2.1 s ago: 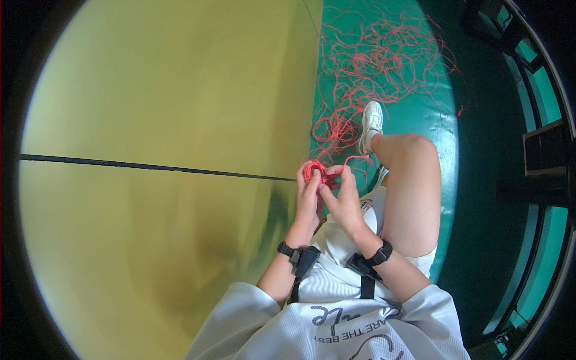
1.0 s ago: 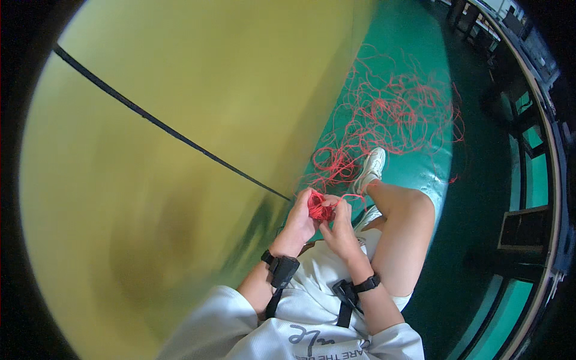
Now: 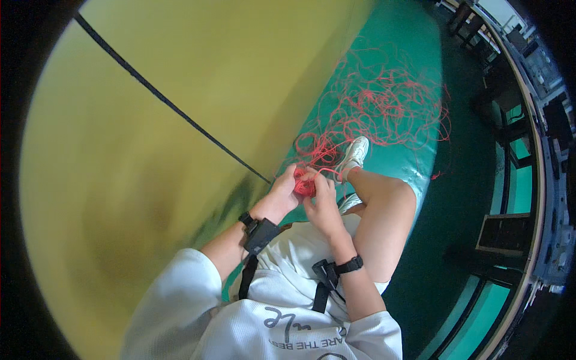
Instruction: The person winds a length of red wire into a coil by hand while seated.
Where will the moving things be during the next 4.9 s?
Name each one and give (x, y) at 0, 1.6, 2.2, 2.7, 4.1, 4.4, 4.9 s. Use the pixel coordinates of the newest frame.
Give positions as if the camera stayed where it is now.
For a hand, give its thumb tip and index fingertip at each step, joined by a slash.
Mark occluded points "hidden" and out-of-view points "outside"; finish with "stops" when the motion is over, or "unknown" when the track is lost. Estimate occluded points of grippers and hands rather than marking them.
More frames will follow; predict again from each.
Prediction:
red wire coil: (305, 184) (310, 173) (332, 184) (369, 191) (361, 194) (353, 198) (331, 197)
left hand: (291, 162)/(304, 167) (296, 155)/(307, 159) (307, 174)/(322, 173) (354, 190)/(356, 176) (367, 188)/(367, 182) (359, 188)/(358, 181) (332, 189)/(335, 178)
right hand: (310, 198)/(307, 175) (332, 181)/(324, 185) (361, 181)/(355, 187) (392, 186)/(385, 182) (379, 190)/(378, 185) (370, 186)/(370, 181) (342, 174)/(335, 177)

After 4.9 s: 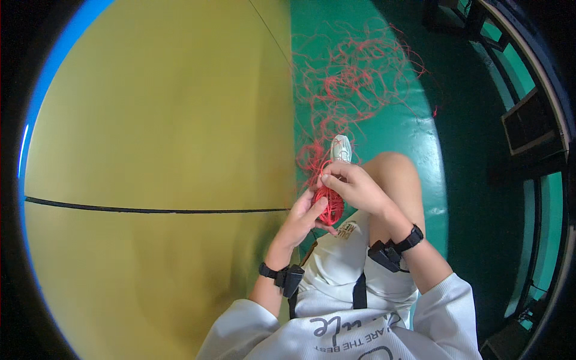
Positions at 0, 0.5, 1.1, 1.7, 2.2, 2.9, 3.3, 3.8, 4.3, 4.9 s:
red wire coil: (329, 205) (329, 205) (328, 205) (311, 193) (309, 186) (314, 207) (312, 207) (289, 197) (288, 196) (286, 140)
left hand: (325, 198)/(327, 184) (323, 199)/(327, 181) (323, 198)/(327, 185) (306, 184)/(314, 180) (304, 176)/(311, 175) (311, 192)/(320, 192) (303, 191)/(316, 196) (274, 187)/(295, 179) (288, 178)/(297, 169) (278, 120)/(286, 120)
right hand: (325, 181)/(322, 186) (323, 175)/(322, 179) (321, 173)/(321, 175) (312, 191)/(317, 170) (317, 205)/(320, 169) (319, 184)/(312, 170) (316, 182)/(314, 176) (307, 194)/(303, 174) (305, 172)/(309, 177) (331, 158)/(340, 149)

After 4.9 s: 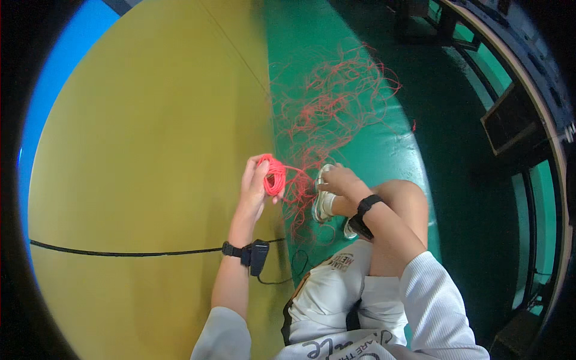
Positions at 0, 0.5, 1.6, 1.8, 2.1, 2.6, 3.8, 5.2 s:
red wire coil: (273, 175) (273, 177) (151, 255) (219, 229) (267, 224) (268, 219) (293, 248) (295, 250)
left hand: (264, 159)/(272, 158) (256, 154)/(270, 141) (118, 269)/(130, 221) (178, 230)/(197, 208) (242, 215)/(258, 206) (248, 208)/(260, 208) (299, 236)/(295, 224) (285, 247)/(287, 231)
right hand: (317, 188)/(325, 179) (326, 175)/(329, 177) (337, 156)/(342, 161) (350, 216)/(349, 209) (293, 230)/(289, 217) (291, 242)/(300, 241) (305, 244)/(312, 240) (306, 215)/(310, 218)

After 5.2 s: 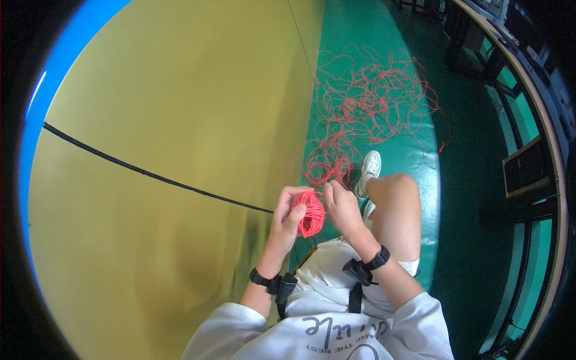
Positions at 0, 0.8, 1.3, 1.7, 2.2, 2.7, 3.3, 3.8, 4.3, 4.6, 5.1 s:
red wire coil: (309, 214) (314, 219) (303, 201) (256, 160) (282, 179) (313, 225) (331, 237) (337, 237) (331, 231) (323, 222) (276, 185)
left hand: (305, 203)/(308, 192) (308, 206)/(312, 192) (295, 190)/(303, 180) (244, 149)/(252, 144) (283, 169)/(277, 162) (320, 218)/(321, 208) (335, 227)/(341, 221) (333, 220)/(343, 220) (328, 219)/(330, 203) (313, 209)/(321, 198) (255, 175)/(268, 164)
right hand: (327, 185)/(329, 191) (327, 190)/(331, 194) (323, 199)/(323, 207) (307, 230)/(315, 228) (321, 227)/(337, 233) (333, 188)/(348, 197) (332, 175)/(347, 185) (340, 168)/(349, 182) (338, 179)/(342, 192) (332, 190)/(334, 201) (312, 216)/(319, 212)

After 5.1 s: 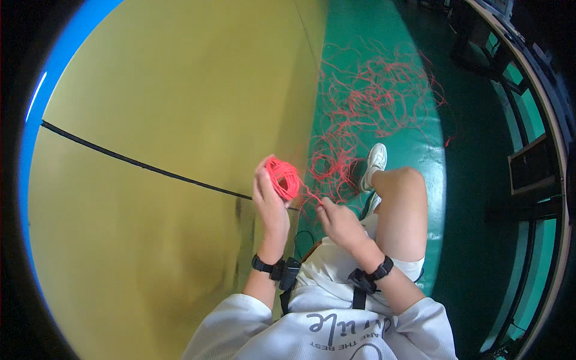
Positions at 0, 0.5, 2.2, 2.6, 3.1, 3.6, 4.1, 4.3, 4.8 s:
red wire coil: (283, 179) (174, 209) (335, 239) (339, 237) (313, 199) (313, 191) (326, 195) (335, 202) (342, 223)
left hand: (261, 169)/(274, 158) (138, 222)/(141, 175) (337, 231)/(347, 221) (340, 226)/(348, 218) (301, 187)/(313, 195) (301, 176)/(311, 185) (320, 180)/(322, 179) (333, 190)/(331, 186) (345, 213)/(346, 203)
right hand: (319, 211)/(326, 207) (310, 207)/(320, 207) (361, 168)/(366, 182) (368, 165)/(370, 179) (341, 243)/(352, 246) (334, 259)/(350, 263) (340, 239)/(356, 247) (350, 218)/(363, 226) (366, 169)/(376, 187)

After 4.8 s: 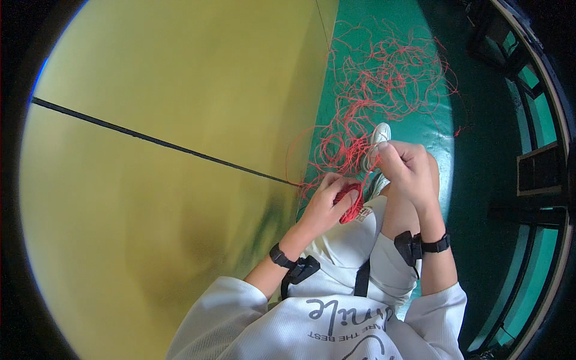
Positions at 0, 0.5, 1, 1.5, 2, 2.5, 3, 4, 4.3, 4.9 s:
red wire coil: (349, 202) (354, 213) (327, 181) (92, 193) (140, 92) (276, 100) (323, 140) (353, 227) (356, 228) (345, 193)
left hand: (353, 192)/(354, 181) (354, 201)/(361, 185) (308, 161)/(323, 150) (64, 183)/(64, 125) (101, 102)/(120, 64) (256, 80)/(265, 76) (319, 125)/(316, 116) (353, 213)/(369, 203) (355, 212)/(373, 198) (334, 172)/(348, 162)
right hand: (380, 145)/(390, 166) (382, 143)/(383, 167) (351, 163)/(344, 186) (351, 138)/(353, 145) (342, 199)/(353, 209) (337, 246)/(344, 253) (363, 246)/(380, 257) (395, 144)/(396, 165) (386, 146)/(386, 167) (348, 182)/(333, 193)

